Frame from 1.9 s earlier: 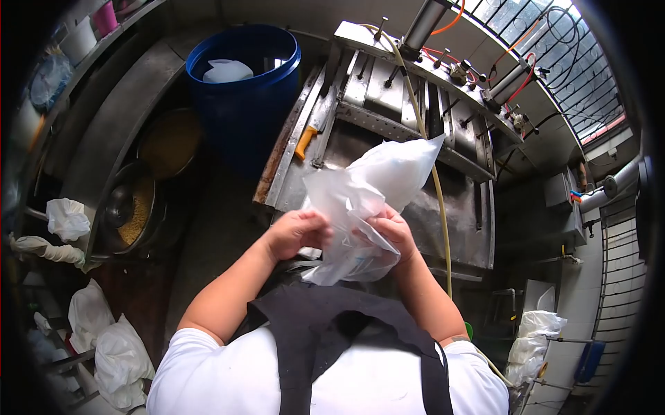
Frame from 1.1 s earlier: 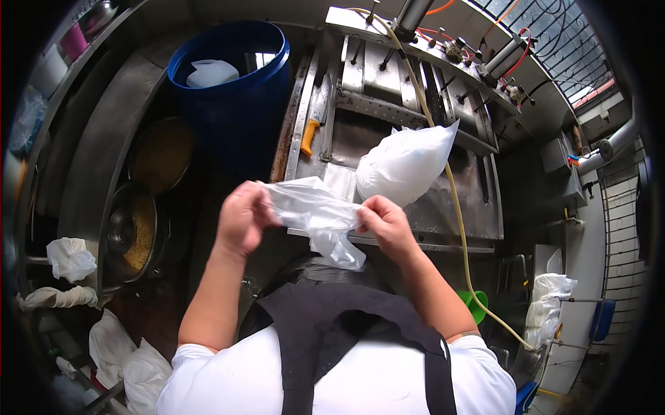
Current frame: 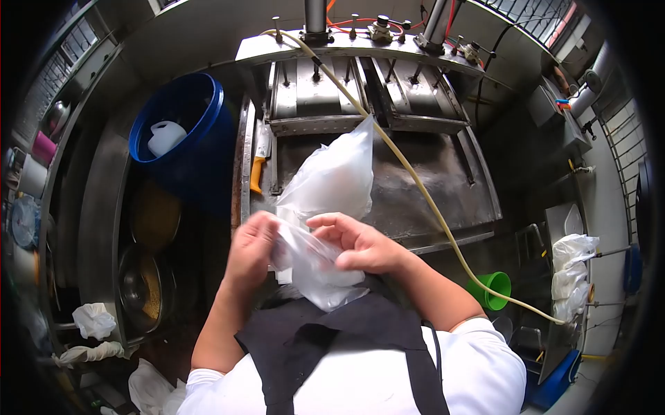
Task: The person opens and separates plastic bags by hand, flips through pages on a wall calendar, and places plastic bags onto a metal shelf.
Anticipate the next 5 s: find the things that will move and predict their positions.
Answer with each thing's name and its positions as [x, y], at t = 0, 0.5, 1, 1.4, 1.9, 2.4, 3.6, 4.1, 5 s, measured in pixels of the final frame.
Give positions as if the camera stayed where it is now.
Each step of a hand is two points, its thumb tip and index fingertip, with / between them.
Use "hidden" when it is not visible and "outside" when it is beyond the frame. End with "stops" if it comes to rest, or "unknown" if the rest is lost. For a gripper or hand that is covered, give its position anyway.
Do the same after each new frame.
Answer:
filled white plastic bag: [335, 178] [335, 178] [335, 178] [335, 178] [335, 195] [329, 194] [329, 186] stops
translucent plastic bag: [317, 265] [340, 256] [340, 175] [348, 167] [336, 182] [333, 176] stops
translucent plastic bag: hidden hidden hidden hidden hidden hidden [302, 243] [288, 247] [274, 251]
flat stack of folded plastic bags: [284, 265] [284, 265] [284, 265] [284, 265] [284, 265] [291, 237] [276, 229] stops
left hand: [273, 215]/[282, 227] [266, 201]/[273, 209] [314, 171]/[306, 177] [282, 183]/[271, 171] [334, 210]/[312, 173] [287, 245]/[271, 239] [263, 255]/[270, 260] [262, 242]/[272, 241] [293, 299]/[296, 306]
right hand: [336, 254]/[309, 225] [378, 208]/[361, 218] [356, 170]/[355, 175] [386, 209]/[391, 166] [338, 209]/[351, 161] [330, 207]/[351, 170] [312, 216]/[302, 217] [309, 225]/[295, 228] [266, 221]/[249, 239]

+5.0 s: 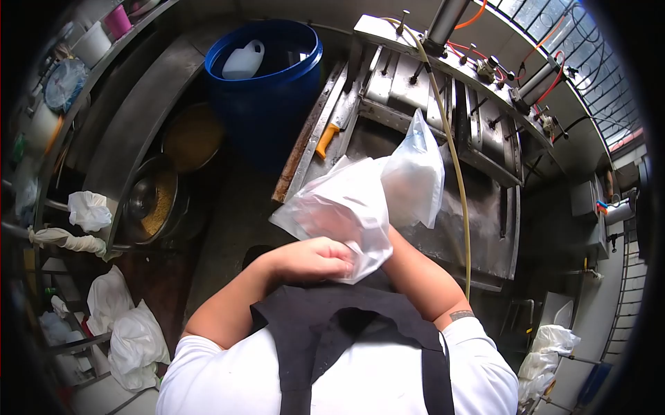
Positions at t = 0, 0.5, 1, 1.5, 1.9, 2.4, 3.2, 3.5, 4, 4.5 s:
translucent plastic bag: [338, 216] [352, 213] [299, 197] [307, 202] [350, 228] [363, 241] [458, 201] [408, 180] [445, 177] [415, 177]
left hand: [346, 268]/[344, 276] [257, 198]/[273, 201] [270, 190]/[271, 195] [235, 168]/[238, 179] [340, 265]/[331, 261] [335, 193]/[342, 209] [431, 94]/[432, 110] [380, 161]/[371, 168] [427, 179]/[403, 119] [396, 185]/[389, 157]
right hand: [335, 185]/[308, 194] [356, 197]/[344, 182] [353, 198]/[351, 184] [361, 198]/[358, 203] [373, 204]/[389, 213] [399, 230]/[393, 236] [495, 179]/[488, 174] [427, 186]/[425, 186] [472, 180]/[476, 149] [443, 185]/[421, 163]

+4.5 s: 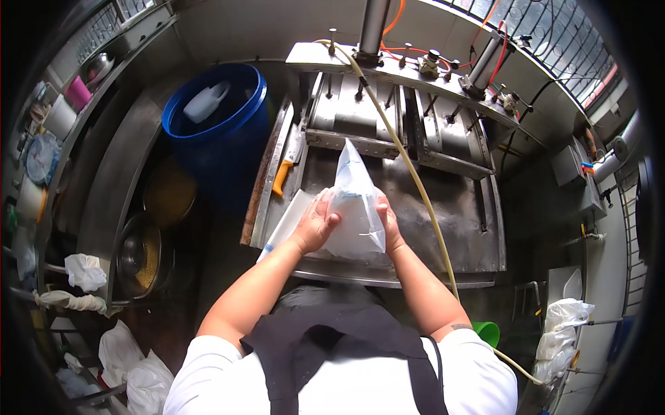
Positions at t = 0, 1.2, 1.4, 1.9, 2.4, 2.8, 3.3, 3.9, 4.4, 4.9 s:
translucent plastic bag: [354, 203] [342, 208] [342, 208] [342, 208] [342, 208] [342, 208] [342, 208] hidden hidden hidden
translucent plastic bag: hidden [249, 198] [270, 229] [288, 240] [250, 243] [260, 267] [302, 295] [372, 240] [354, 221] [350, 206]
left hand: [337, 215]/[332, 185] [231, 192]/[229, 196] [268, 216]/[266, 218] [245, 251]/[267, 256] [206, 244]/[210, 249] [207, 226]/[214, 236] [286, 278]/[290, 285] [297, 150]/[312, 158] [323, 174]/[319, 180] [324, 194]/[312, 196]
right hand: [385, 204]/[365, 185] [332, 271]/[331, 267] [305, 260]/[300, 261] [308, 235]/[295, 234] [295, 261]/[303, 243] [295, 250]/[295, 259] [327, 246]/[335, 251] [428, 193]/[414, 192] [384, 190]/[381, 192] [371, 204]/[372, 208]

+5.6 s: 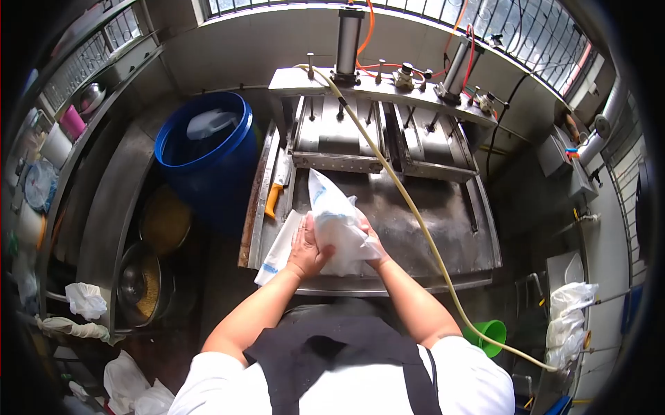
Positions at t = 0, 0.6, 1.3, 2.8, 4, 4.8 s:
filled white plastic bag: [339, 234] [344, 250] [344, 266] hidden [81, 266] [80, 264]
translucent plastic bag: [340, 223] [345, 239] [345, 255] hidden [79, 265] [78, 263]
flat stack of folded plastic bags: [279, 249] [279, 249] [293, 244] [140, 334] [119, 372] [121, 383]
left hand: [335, 249]/[309, 212] [337, 261]/[321, 228] [285, 265]/[276, 256] [159, 340]/[162, 337] [129, 372]/[129, 369] [134, 384]/[132, 379]
right hand: [363, 219]/[348, 205] [370, 246]/[357, 221] [343, 242]/[336, 246] unknown

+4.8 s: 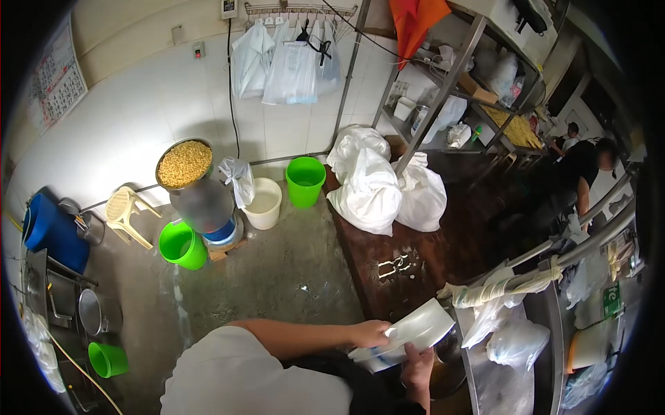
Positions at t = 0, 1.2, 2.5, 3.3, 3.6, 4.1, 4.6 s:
flat stack of folded plastic bags: [405, 335] [235, 402] [103, 340] [122, 348] stops
left hand: [387, 340]/[395, 335] [226, 414]/[233, 397] [106, 358]/[115, 355] [101, 397]/[108, 396] [101, 394]/[107, 394] [106, 398]/[111, 394] [89, 398]/[98, 396]
right hand: [409, 342]/[416, 328] outside/[236, 399] [109, 358]/[111, 348] [123, 363]/[129, 353] stops

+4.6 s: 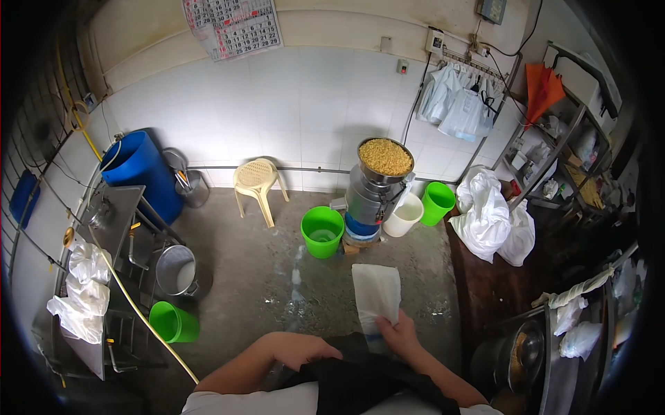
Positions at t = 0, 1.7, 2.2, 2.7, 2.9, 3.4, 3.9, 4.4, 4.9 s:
flat stack of folded plastic bags: [377, 301] [277, 222] [274, 186] [268, 166] [261, 154] [271, 159] [276, 153] [276, 147] [296, 130]
left hand: [323, 380]/[336, 371] [228, 31]/[285, 81] [276, 38]/[313, 69] [203, 35]/[223, 57] [187, 36]/[197, 55] [231, 97]/[230, 103] [256, 138]/[258, 140] [259, 138]/[260, 144] [267, 148]/[268, 156]
right hand: [379, 317]/[381, 306] [287, 233]/[286, 226] [284, 193]/[282, 191] [271, 176]/[274, 173] [260, 164]/[265, 162] [261, 167]/[267, 166] [271, 162]/[276, 160] [275, 157]/[279, 155] [289, 140]/[292, 143]

